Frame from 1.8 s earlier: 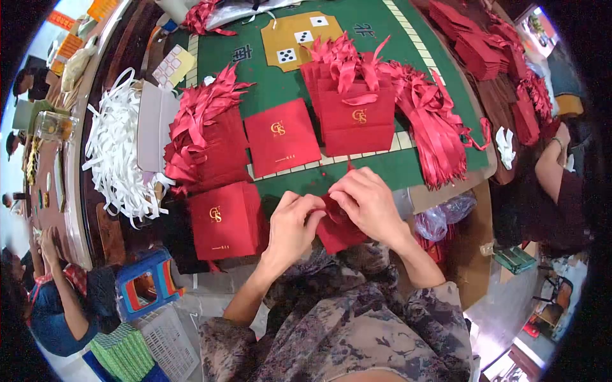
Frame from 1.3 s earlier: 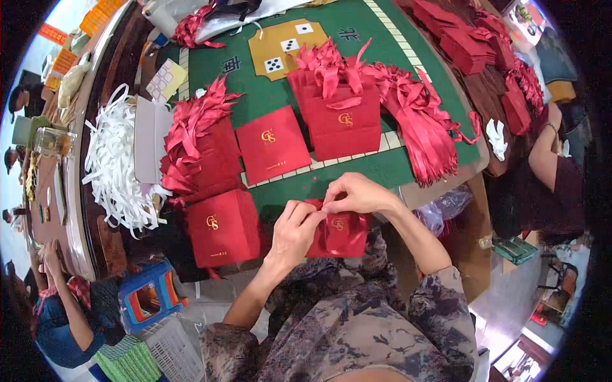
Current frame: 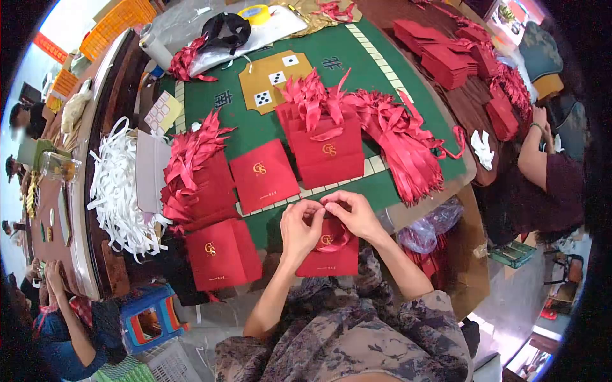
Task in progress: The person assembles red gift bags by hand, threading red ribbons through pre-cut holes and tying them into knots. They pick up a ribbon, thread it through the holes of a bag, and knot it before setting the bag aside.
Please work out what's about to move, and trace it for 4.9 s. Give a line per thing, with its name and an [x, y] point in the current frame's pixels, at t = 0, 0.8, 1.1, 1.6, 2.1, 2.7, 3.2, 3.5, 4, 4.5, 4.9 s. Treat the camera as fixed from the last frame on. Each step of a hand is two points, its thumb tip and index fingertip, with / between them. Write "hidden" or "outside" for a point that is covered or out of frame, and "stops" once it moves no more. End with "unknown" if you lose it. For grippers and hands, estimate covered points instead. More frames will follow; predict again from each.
red gift bag: [329, 248] [337, 242] [327, 233] [321, 240] [320, 243] [327, 246] [320, 249] [322, 247] [324, 246] [328, 247] [332, 248]
red satin ribbon: [330, 229] [355, 177] [348, 176] [317, 197] [309, 194] [309, 198] [306, 194] [305, 193] [304, 195] [304, 196] [309, 199]
red satin ribbon: hidden hidden hidden hidden [408, 176] [364, 185] [355, 195] [358, 199] [360, 199] [357, 201] [363, 189]
left hand: [321, 209]/[318, 208] [328, 250]/[319, 226] [320, 240]/[308, 220] [343, 278]/[328, 243] [331, 241]/[327, 228] [315, 230]/[308, 220] [316, 231]/[309, 218] [316, 231]/[310, 220] [317, 234]/[314, 224] [318, 234]/[320, 225] [324, 237]/[325, 232]
right hand: [326, 205]/[324, 201] [364, 156]/[359, 155] [364, 178]/[368, 166] [325, 219]/[319, 205] [407, 201]/[413, 193] [347, 226]/[352, 221] [328, 233]/[322, 223] [333, 232]/[336, 226] [333, 231]/[337, 228] [329, 231]/[333, 225] [338, 219]/[341, 216]

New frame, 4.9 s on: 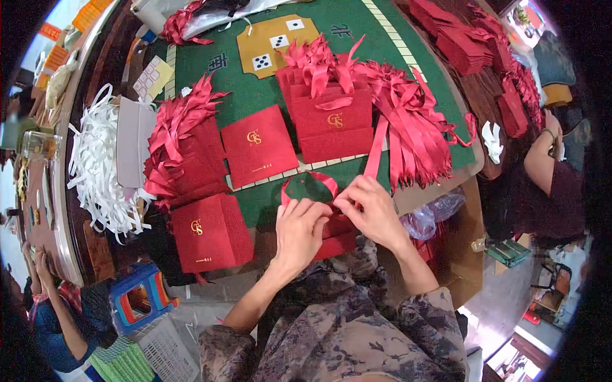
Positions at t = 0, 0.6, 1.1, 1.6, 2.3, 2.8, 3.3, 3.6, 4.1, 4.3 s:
red gift bag: [332, 232] [332, 234] [330, 237] [316, 228] [302, 220] [302, 220] [302, 220] [298, 224] [316, 222] [319, 221]
red satin ribbon: [371, 168] [338, 207] [346, 225] [346, 225] [343, 244] [319, 237] [308, 224] [304, 200] [306, 200] [309, 199]
left hand: [324, 219]/[326, 213] [329, 223]/[334, 220] [331, 221]/[327, 217] [312, 201]/[305, 196] [331, 239]/[335, 225] [318, 255]/[307, 248] [286, 241]/[286, 238] [275, 220]/[271, 205] [278, 218]/[277, 215] [279, 219]/[279, 216]
right hand: [342, 200]/[345, 197] [338, 214]/[338, 211] [333, 188]/[332, 180] [368, 252]/[377, 243] [352, 249]/[359, 242] [325, 247]/[321, 239] [298, 248]/[299, 237] [299, 218]/[301, 211] [293, 221]/[298, 217] [292, 224]/[299, 219]

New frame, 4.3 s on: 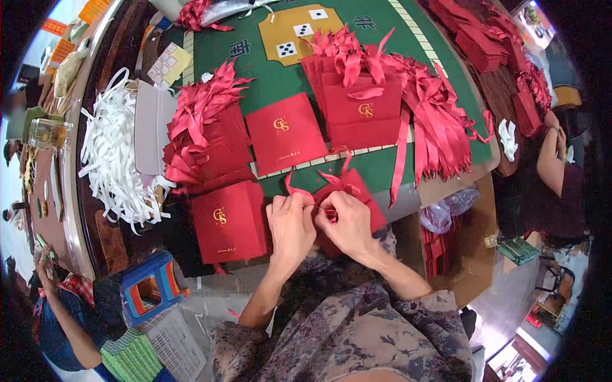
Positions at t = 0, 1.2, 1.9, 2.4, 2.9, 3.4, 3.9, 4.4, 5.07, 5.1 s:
red gift bag: [348, 210] [350, 205] [348, 231] [353, 234] [349, 230] [353, 229] [357, 219] [363, 225] [374, 123] [373, 125]
red satin ribbon: [330, 163] [330, 160] [321, 194] [320, 192] [323, 185] [326, 178] [329, 171] [343, 178] hidden hidden
red satin ribbon: [338, 188] [349, 186] [354, 243] [359, 244] [356, 234] [359, 233] [364, 220] [387, 153] [372, 89] [372, 93]
left hand: [307, 208]/[307, 205] [312, 204]/[312, 201] [324, 220]/[330, 215] [329, 215]/[335, 211] [325, 185]/[314, 174] [341, 188]/[335, 183] [323, 190]/[310, 169] [340, 227]/[333, 206] [352, 132]/[332, 113] [352, 134]/[332, 115]
right hand: [321, 213]/[327, 208] [326, 214]/[331, 208] [336, 207]/[339, 202] [329, 183]/[333, 185] [343, 187]/[353, 180] [351, 180]/[348, 175] [369, 168]/[366, 167] [390, 130]/[384, 126] [396, 158]/[402, 149] [396, 159]/[404, 151]

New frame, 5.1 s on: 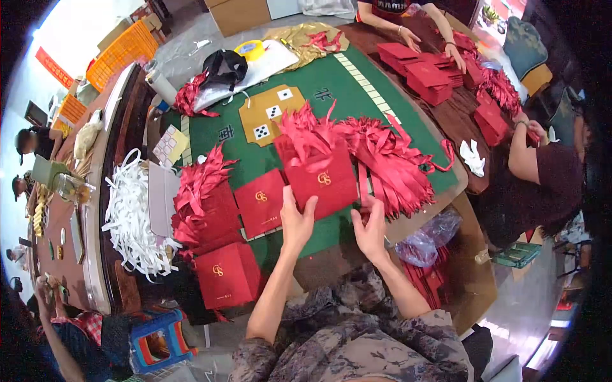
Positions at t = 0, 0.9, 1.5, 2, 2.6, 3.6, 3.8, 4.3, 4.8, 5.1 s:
red gift bag: [262, 202] [274, 220] [300, 255] [316, 267] [318, 266] [323, 278] [324, 277] [325, 276] [322, 274] [319, 267]
red satin ribbon: [363, 181] [363, 181] [363, 181] [360, 214] [359, 213] [362, 220] [365, 220] [366, 217] [367, 217] [336, 254]
left hand: [313, 196]/[296, 184] [298, 264]/[279, 240] [292, 247]/[277, 229] [313, 261]/[302, 242] [318, 256]/[315, 243] [319, 265]/[319, 254] [319, 263]/[319, 253] [324, 263]/[326, 257] [324, 259]/[321, 253] [316, 251]/[310, 247]
right hand: [355, 209]/[362, 201] [290, 246]/[282, 228] [359, 262]/[350, 254] [353, 254]/[354, 250] [329, 250]/[332, 246] [330, 257]/[332, 252] [329, 256]/[332, 250] [332, 254]/[336, 251] [323, 246]/[327, 245] [329, 230]/[332, 226]

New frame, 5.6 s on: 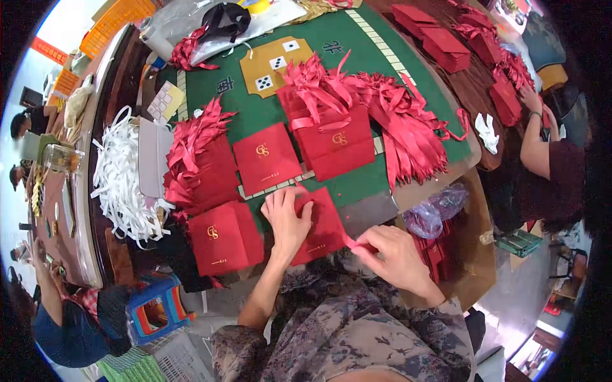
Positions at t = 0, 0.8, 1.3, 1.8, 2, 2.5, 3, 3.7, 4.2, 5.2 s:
red gift bag: [314, 226] [302, 218] [306, 229] [309, 230] [309, 231] [311, 231] [319, 225] [326, 239] [331, 245] [335, 238]
red satin ribbon: [346, 239] [316, 212] [305, 195] [308, 199] [310, 200] [312, 202] [331, 204] [338, 247] [341, 250] [343, 229]
left hand: [307, 199]/[301, 192] [314, 232]/[315, 231] [282, 217]/[279, 205] [284, 218]/[284, 214] [285, 215]/[284, 212] [291, 218]/[293, 214] [294, 217]/[296, 212] [308, 229]/[312, 223] [316, 234]/[320, 230] [329, 195]/[326, 195]
right hand: [355, 252]/[362, 244] [319, 235]/[323, 228] [302, 220]/[298, 212] [304, 224]/[308, 218] [303, 225]/[307, 221] [304, 224]/[308, 220] [303, 222]/[311, 219] [315, 216]/[321, 212] [323, 196]/[328, 196] [339, 189]/[338, 187]

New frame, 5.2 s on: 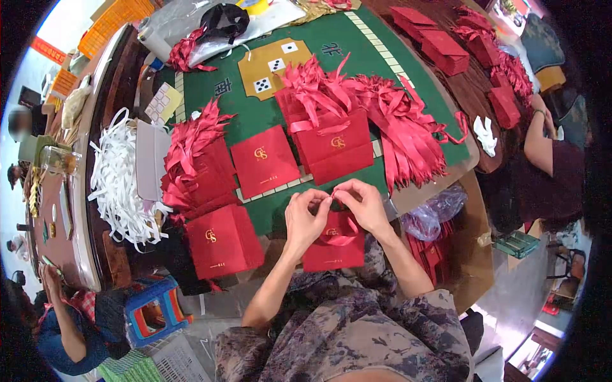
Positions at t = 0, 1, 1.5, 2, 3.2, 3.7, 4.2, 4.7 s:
red gift bag: [334, 242] [313, 245] [312, 231] [324, 232] [335, 237] [335, 239] [334, 239] [314, 232]
red satin ribbon: [341, 232] [334, 187] [328, 194] [329, 192] [320, 196] [322, 198] [317, 194] [299, 191]
red satin ribbon: hidden hidden [389, 163] [375, 171] [375, 172] [376, 170] [376, 170] [343, 219]
left hand: [328, 199]/[324, 198] [302, 257]/[296, 231] [329, 260]/[324, 237] [329, 220]/[332, 198] [330, 219]/[331, 211] [332, 224]/[336, 219] [337, 224]/[332, 219] [308, 205]/[298, 201]
right hand: [338, 193]/[337, 190] [357, 170]/[354, 165] [392, 190]/[398, 190] [370, 210]/[368, 202] [338, 217]/[343, 212] [342, 215]/[346, 211] [333, 196]/[336, 197] [366, 233]/[372, 227]

